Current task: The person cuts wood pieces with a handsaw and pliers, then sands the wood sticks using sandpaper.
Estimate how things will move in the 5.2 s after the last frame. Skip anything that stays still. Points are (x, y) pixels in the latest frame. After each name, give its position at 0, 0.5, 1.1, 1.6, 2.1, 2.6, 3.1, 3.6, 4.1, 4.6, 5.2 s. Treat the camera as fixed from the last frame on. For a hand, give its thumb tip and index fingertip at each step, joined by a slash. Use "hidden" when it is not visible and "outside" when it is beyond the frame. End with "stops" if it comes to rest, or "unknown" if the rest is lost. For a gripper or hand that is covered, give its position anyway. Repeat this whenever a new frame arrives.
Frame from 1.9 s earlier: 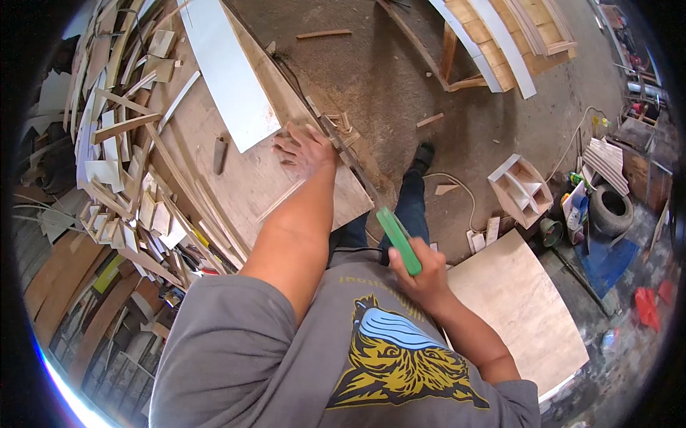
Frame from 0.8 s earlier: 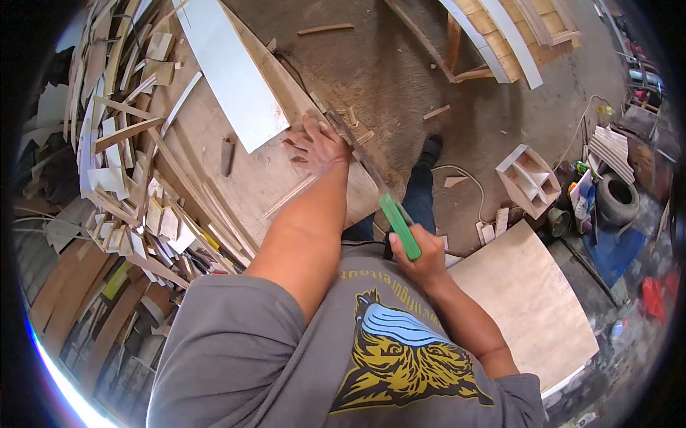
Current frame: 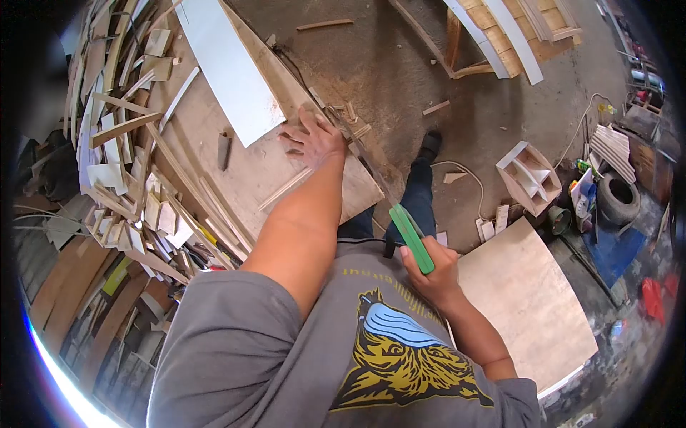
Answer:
handsaw with green handle: (384, 189) (382, 187) (383, 206) (387, 200) (389, 182) (386, 188) (382, 190) (383, 188) (385, 193) (371, 170) (371, 174)
thin wooden strip: (302, 177) (301, 175) (298, 182) (308, 191) (309, 183) (307, 185) (309, 185) (308, 185) (308, 186) (307, 187) hidden
left hand: (320, 118)/(300, 108) (322, 118)/(299, 111) (322, 128)/(297, 123) stops
right hand: (403, 246)/(417, 255) (400, 233)/(412, 239) (398, 252)/(408, 256) (404, 248)/(414, 254) (408, 226)/(419, 235) (403, 235)/(411, 239) (400, 237)/(410, 242) (402, 236)/(413, 243) (401, 240)/(414, 251) (387, 215)/(398, 224) (383, 220)/(395, 226)

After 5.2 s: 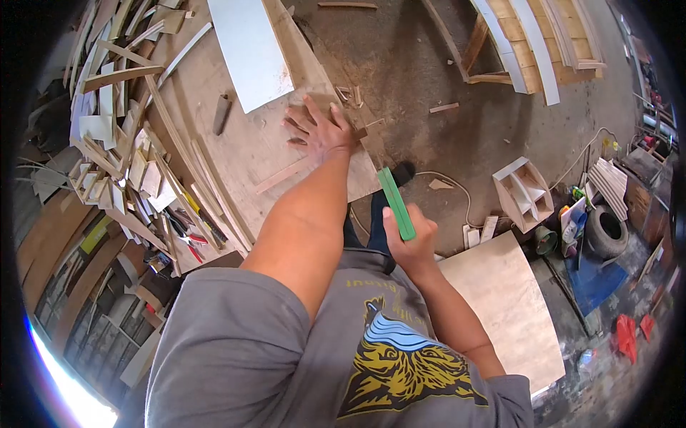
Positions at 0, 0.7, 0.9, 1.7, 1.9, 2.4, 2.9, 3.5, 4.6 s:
handsaw with green handle: (379, 162) (380, 150) (392, 183) (410, 186) (421, 214) (363, 241) (240, 211) (241, 158) (246, 163)
thin wooden strip: hidden hidden hidden (304, 163) (305, 162) (271, 187) (218, 240) (207, 276) (195, 259)
right hand: (386, 213)/(396, 221) (387, 198)/(399, 209) (397, 226)/(408, 236) (410, 226)/(421, 237) (417, 251)/(428, 259) (359, 291)/(375, 290) (263, 274)/(263, 260) (278, 221)/(267, 206) (197, 251)/(194, 239)

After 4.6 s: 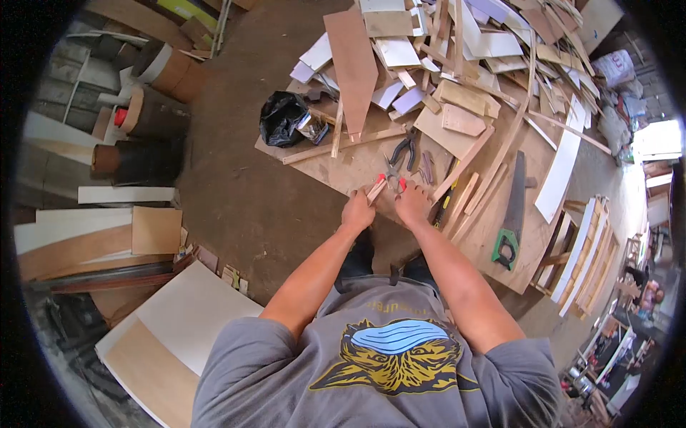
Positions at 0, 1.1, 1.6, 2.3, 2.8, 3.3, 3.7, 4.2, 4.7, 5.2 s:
thin wooden strip: (374, 192) (399, 263) (370, 301) (292, 303) (299, 304) (314, 322) (329, 329) (331, 324) (329, 321) (334, 315)
red-handled scissors: (392, 179) (437, 257) (406, 321) (328, 309) (343, 306) (350, 338) (365, 342) (366, 335) (367, 331) (367, 322)
left hand: (375, 205)/(365, 190) (403, 268)/(399, 258) (363, 307)/(363, 309) (293, 308)/(298, 301) (297, 309)/(302, 303) (315, 328)/(324, 323) (332, 335)/(334, 331) (334, 330)/(335, 326) (333, 328)/(334, 322) (335, 321)/(336, 317)
right hand: (397, 195)/(410, 186) (433, 270)/(426, 259) (405, 340)/(418, 327) (329, 329)/(339, 320) (339, 323)/(349, 316) (355, 353)/(365, 352) (369, 357)/(380, 355) (372, 350)/(382, 349) (372, 347)/(381, 341) (370, 340)/(382, 334)

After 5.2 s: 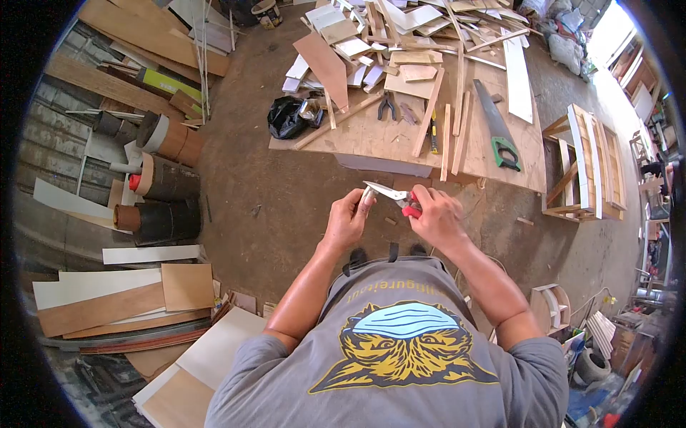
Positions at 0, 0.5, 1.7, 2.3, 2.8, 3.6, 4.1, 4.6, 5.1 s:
thin wooden strip: (368, 195) (369, 192) (369, 204) (368, 204) (371, 208) (364, 193) (362, 191) (364, 187) (371, 183)
red-handled scissors: (401, 198) (405, 195) (406, 206) (407, 204) (406, 210) (406, 199) (406, 197) (404, 194) (420, 185)
left hand: (370, 196)/(371, 202) (373, 191)/(375, 197) (380, 205)/(375, 204) (377, 206)/(372, 208) (377, 208)/(371, 213) (363, 187)/(376, 196) (361, 186)/(375, 196) (363, 183)/(377, 191) (365, 180)/(378, 191)
right hand: (412, 214)/(417, 197) (415, 209)/(419, 189) (416, 222)/(421, 202) (414, 220)/(417, 202) (417, 224)/(419, 206) (416, 216)/(423, 195) (418, 214)/(425, 193) (415, 210)/(422, 188) (418, 202)/(427, 186)

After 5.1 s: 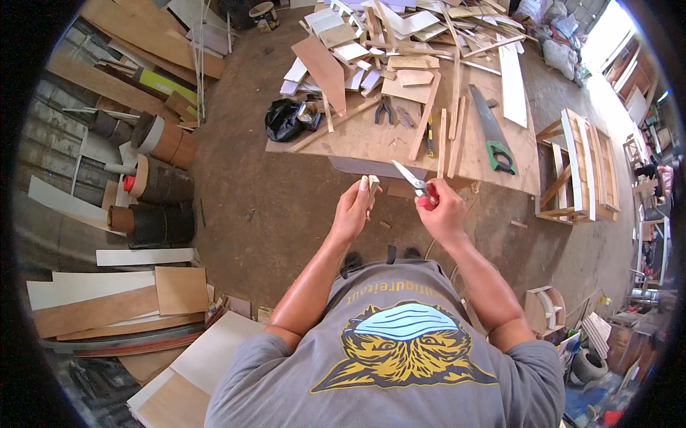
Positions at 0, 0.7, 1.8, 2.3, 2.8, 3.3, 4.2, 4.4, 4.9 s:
thin wooden strip: (372, 184) (373, 188) (379, 195) (377, 191) (377, 189) (376, 190) (370, 206) (380, 197) (375, 214)
red-handled scissors: (419, 186) (407, 194) (410, 197) (415, 194) (414, 196) (413, 197) (416, 192) (423, 191) (423, 195)
left hand: (366, 181)/(378, 192) (376, 188)/(379, 192) (383, 196)/(382, 197) (380, 193)/(380, 194) (378, 189)/(381, 193) (378, 192)/(380, 194) (375, 182)/(386, 193) (380, 187)/(392, 205) (387, 199)/(394, 220)
right hand: (417, 203)/(427, 187) (416, 211)/(424, 189) (423, 213)/(430, 192) (422, 210)/(430, 193) (425, 211)/(433, 193) (420, 211)/(428, 197) (421, 208)/(429, 192) (437, 202)/(440, 181) (443, 201)/(438, 180)

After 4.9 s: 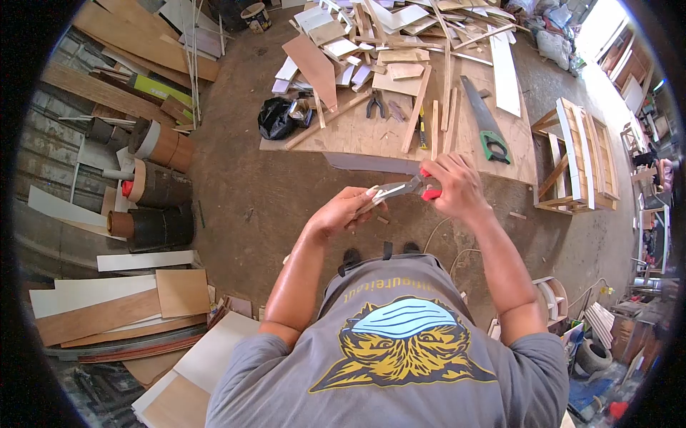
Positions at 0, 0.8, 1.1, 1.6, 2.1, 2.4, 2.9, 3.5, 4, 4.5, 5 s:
thin wooden strip: (364, 205) (352, 226) (343, 230) (283, 228) (279, 177) (294, 136) (313, 117) (286, 116) (299, 113) (347, 72) (366, 79)
red-handled scissors: (414, 185) (410, 181) (388, 188) (345, 192) (358, 167) (359, 133) (353, 116) stops
folded brown sandpaper: (397, 110) (397, 110) (397, 110) (397, 110) (397, 110) (397, 110) (397, 110) (397, 110) (397, 110) (392, 88) (380, 57)
left hand: (375, 189)/(384, 211) (359, 178)/(374, 184) (353, 181)/(365, 186) (279, 181)/(297, 189) (263, 130)/(280, 153) (275, 98)/(290, 114) (298, 89)/(310, 98) (280, 87)/(290, 96) (304, 85)/(314, 97) (346, 65)/(357, 75) (368, 72)/(376, 83)
right hand: (432, 191)/(427, 169) (416, 198)/(425, 181) (395, 205)/(404, 190) (336, 208)/(350, 197) (341, 166)/(354, 174) (348, 130)/(366, 133) (368, 110)/(379, 98) (355, 118)/(363, 106) (388, 113)/(398, 106) (393, 87)/(396, 84) (387, 53)/(384, 48)

